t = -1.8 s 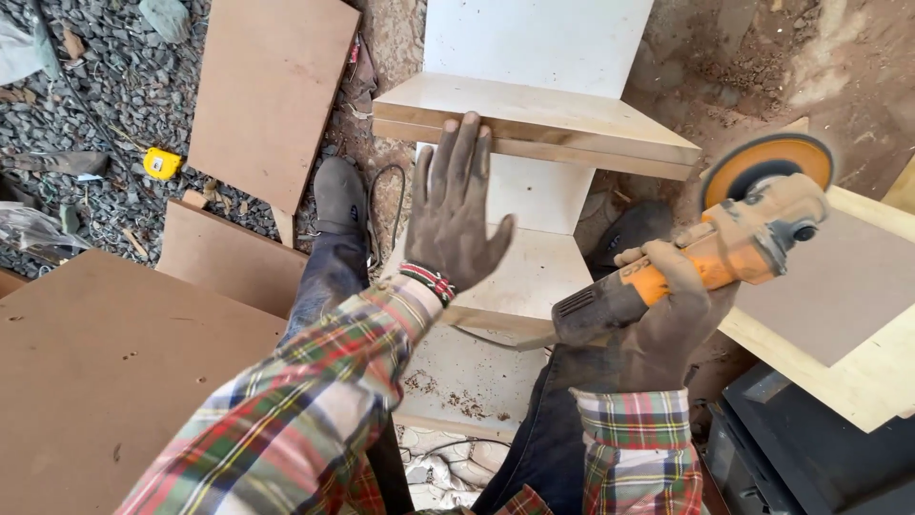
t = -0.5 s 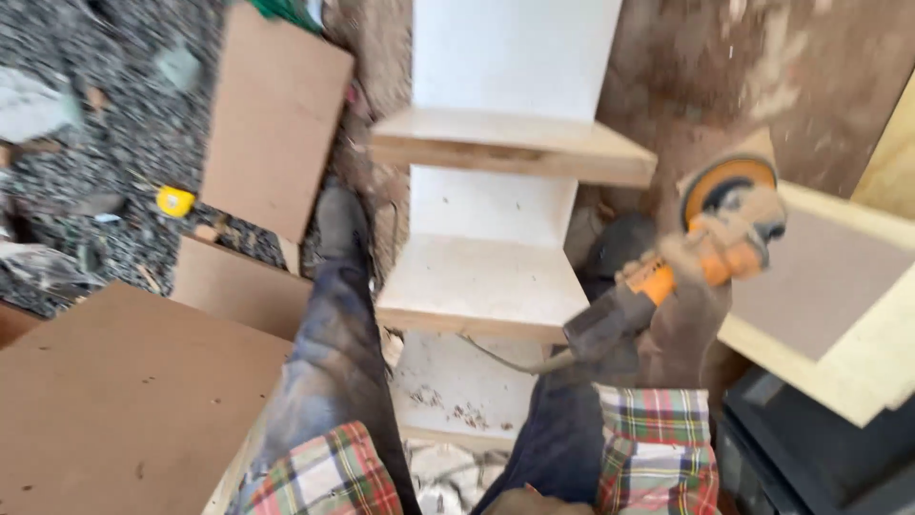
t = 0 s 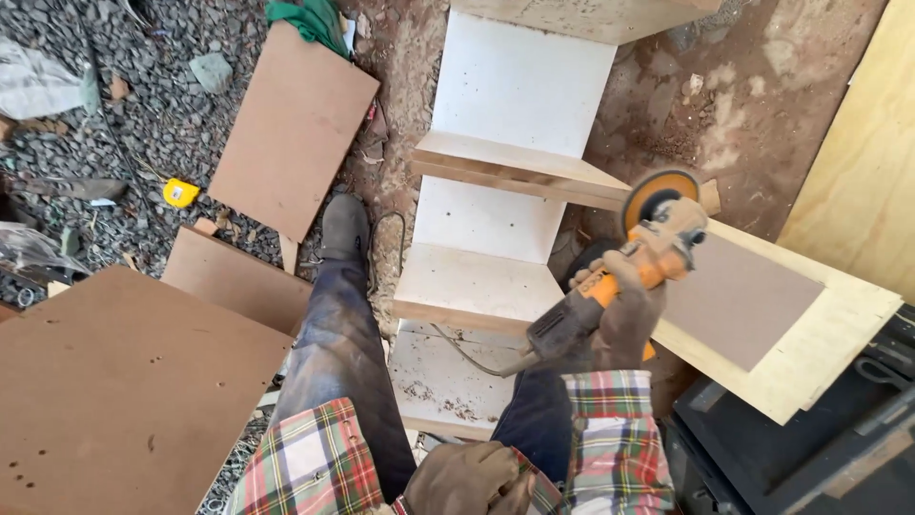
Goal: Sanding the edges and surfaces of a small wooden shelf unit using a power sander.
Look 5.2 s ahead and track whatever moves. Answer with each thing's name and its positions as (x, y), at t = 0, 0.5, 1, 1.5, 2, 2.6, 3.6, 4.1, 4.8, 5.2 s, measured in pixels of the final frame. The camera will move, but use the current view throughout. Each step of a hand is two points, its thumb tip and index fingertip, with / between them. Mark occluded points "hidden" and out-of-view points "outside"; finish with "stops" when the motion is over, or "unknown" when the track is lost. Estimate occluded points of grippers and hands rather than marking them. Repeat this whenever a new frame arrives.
orange angle grinder with sanding disc: (623, 275) (578, 273) (564, 267) (576, 272) (575, 270) (552, 274) (503, 248) (501, 254) (534, 263) (524, 264)
left hand: (532, 461)/(501, 498) (527, 389)/(499, 335) (543, 354)/(523, 327) (552, 346)/(530, 333) (558, 348)/(529, 334) (540, 368)/(520, 334) (498, 322)/(476, 313) (491, 327)/(470, 317) (504, 334)/(490, 321) (490, 330)/(483, 313)
right hand: (603, 255)/(616, 251) (558, 259)/(569, 253) (540, 255)/(575, 246) (549, 270)/(554, 255) (547, 256)/(571, 251) (528, 269)/(549, 259) (472, 275)/(501, 244) (461, 276)/(490, 250) (505, 273)/(502, 272) (507, 265)/(495, 263)

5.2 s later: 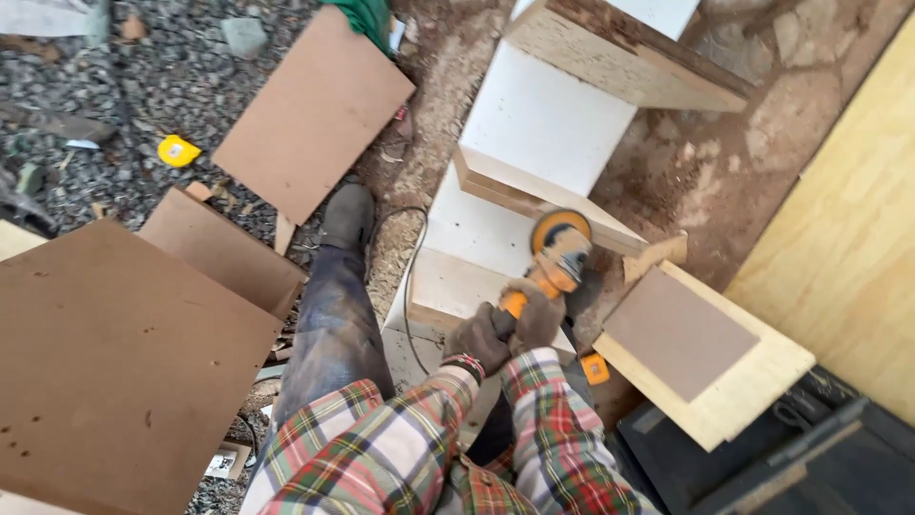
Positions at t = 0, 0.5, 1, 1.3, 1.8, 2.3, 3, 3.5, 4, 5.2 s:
orange angle grinder with sanding disc: (540, 283) (518, 267) (527, 267) (493, 257) (498, 260) (506, 259) (498, 254) (504, 253) (512, 257) (509, 258)
left hand: (500, 339)/(493, 322) (502, 332)/(478, 322) (505, 328)/(485, 319) (486, 324)/(464, 314) (489, 324)/(467, 315) (492, 323)/(472, 312) (485, 319)/(462, 308) (494, 320)/(474, 311) stops
right hand: (527, 283)/(513, 278) (484, 279)/(506, 263) (492, 278)/(518, 259) (467, 275)/(489, 253) (472, 273)/(493, 253) (478, 271)/(500, 252) (472, 265)/(490, 245) (480, 267)/(497, 247) stops

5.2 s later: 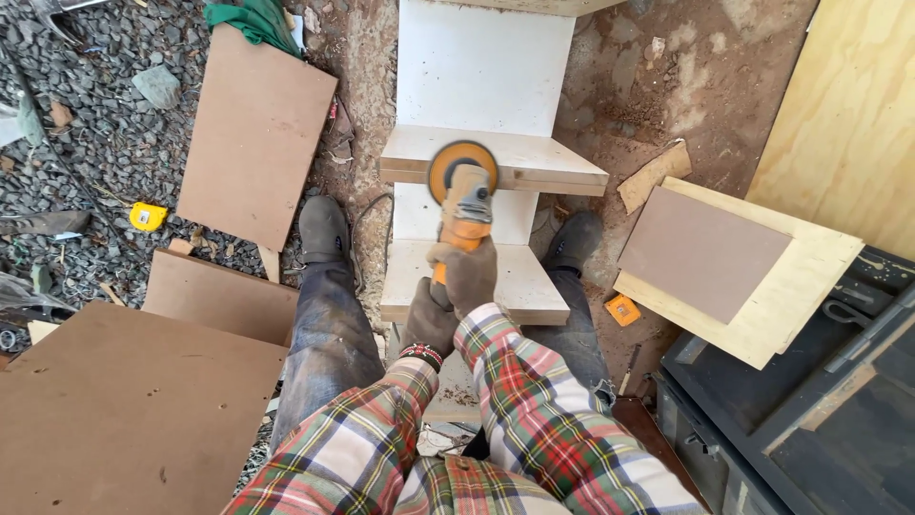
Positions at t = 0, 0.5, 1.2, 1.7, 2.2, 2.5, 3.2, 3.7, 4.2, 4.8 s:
orange angle grinder with sanding disc: (459, 236) (472, 236) (455, 229) (470, 234) (539, 236) (430, 230) (557, 248) (498, 232) (399, 238) (569, 244)
left hand: (465, 307)/(445, 301) (470, 301)/(451, 298) (470, 300)/(450, 294) (482, 303)/(463, 295) (528, 302)/(506, 294) (447, 307)/(429, 298) (554, 313)/(523, 305) (495, 303)/(475, 295) (441, 304)/(420, 300) (553, 305)/(526, 296)
right hand: (432, 255)/(449, 229) (439, 251)/(456, 227) (433, 250)/(447, 222) (443, 251)/(462, 224) (510, 246)/(525, 233) (405, 252)/(423, 222) (523, 263)/(548, 235) (468, 251)/(491, 225) (381, 260)/(397, 228) (542, 252)/(554, 238)

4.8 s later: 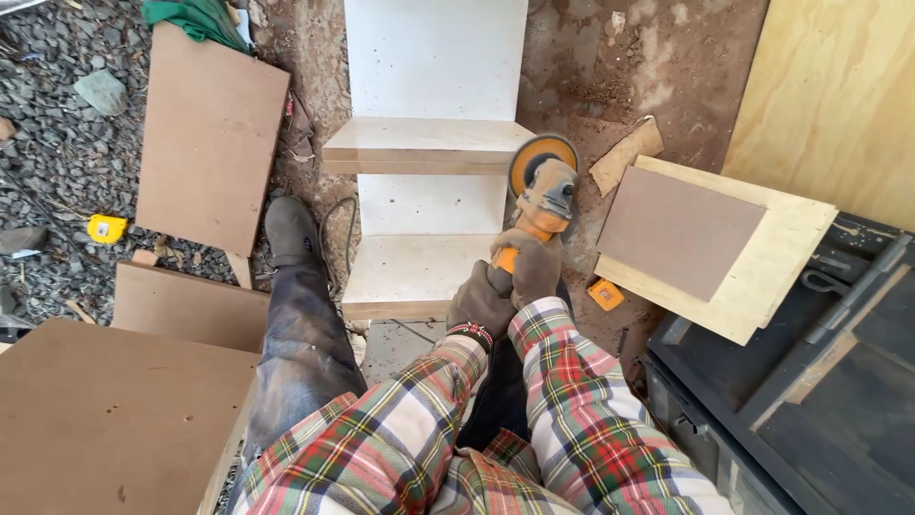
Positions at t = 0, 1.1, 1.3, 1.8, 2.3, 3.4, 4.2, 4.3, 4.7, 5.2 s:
orange angle grinder with sanding disc: (530, 229) (418, 242) (513, 230) (470, 214) (321, 220) (441, 221) (403, 240) (463, 237) (503, 224) (309, 227)
left hand: (517, 292)/(491, 285) (420, 314)/(401, 306) (496, 303)/(470, 291) (463, 284)/(438, 278) (369, 296)/(347, 292) (445, 294)/(422, 289) (428, 313)/(404, 309) (466, 307)/(439, 300) (489, 292)/(464, 285) (359, 311)/(342, 307)
right hand: (502, 239)/(516, 224) (396, 260)/(412, 239) (483, 243)/(508, 228) (438, 235)/(459, 210) (291, 247)/(311, 211) (411, 242)/(429, 217) (383, 259)/(400, 232) (444, 253)/(466, 231) (471, 239)/(495, 212) (271, 253)/(306, 220)

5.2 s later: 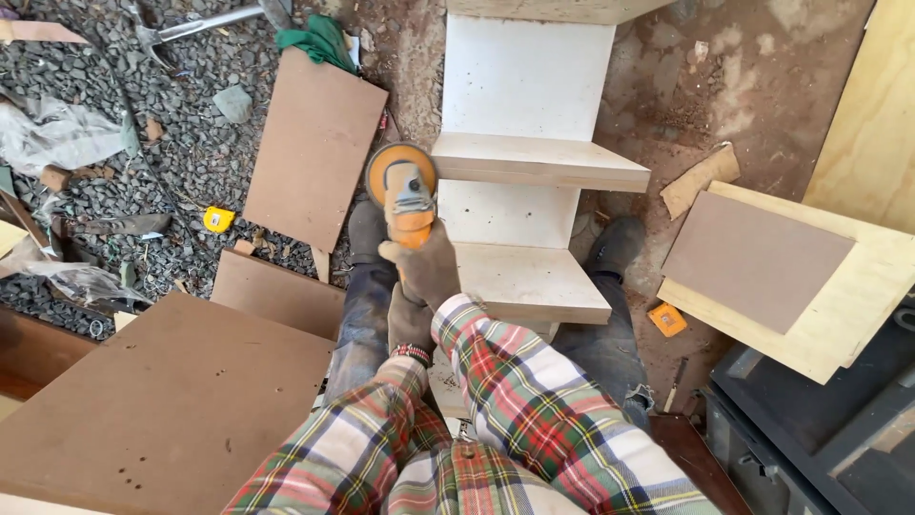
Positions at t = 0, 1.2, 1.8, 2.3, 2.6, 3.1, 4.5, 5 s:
orange angle grinder with sanding disc: (410, 229) (666, 319) (669, 303) (590, 413) (537, 402) (671, 396) outside outside
left hand: (444, 309)/(427, 304) (605, 251)/(603, 188) (499, 280)/(481, 253) (509, 512)/(517, 464) (512, 484)/(483, 456) outside/(558, 441) outside outside
right hand: (384, 247)/(410, 222) (669, 309)/(664, 298) (685, 296)/(672, 272) (600, 404)/(560, 383) (537, 373)/(524, 349) (652, 378)/(631, 358) (640, 417)/(665, 356) (638, 435)/(685, 375)

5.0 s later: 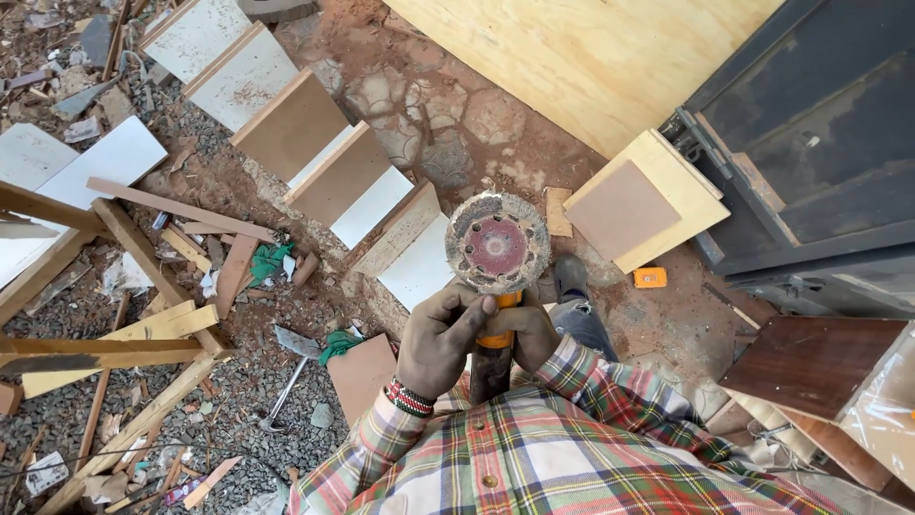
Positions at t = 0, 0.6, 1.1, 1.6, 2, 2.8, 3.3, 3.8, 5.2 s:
orange angle grinder with sanding disc: (495, 308) (526, 299) (517, 294) (511, 281) (483, 277) (460, 220) (410, 249) (386, 267) (388, 265)
left hand: (492, 295)/(490, 317) (398, 332)/(396, 360) (380, 338)/(354, 318) (471, 336)/(459, 295) (517, 356)/(490, 292) (485, 244)/(484, 246) (429, 383)/(401, 395) (491, 444)/(450, 454) (465, 416)/(422, 429)
right hand: (481, 314)/(473, 287) (510, 313)/(503, 292) (504, 312)/(493, 288) (506, 298)/(493, 273) (478, 282)/(464, 262) (457, 195)/(447, 226) (404, 269)/(412, 243) (382, 280)/(393, 260) (388, 278)/(392, 259)

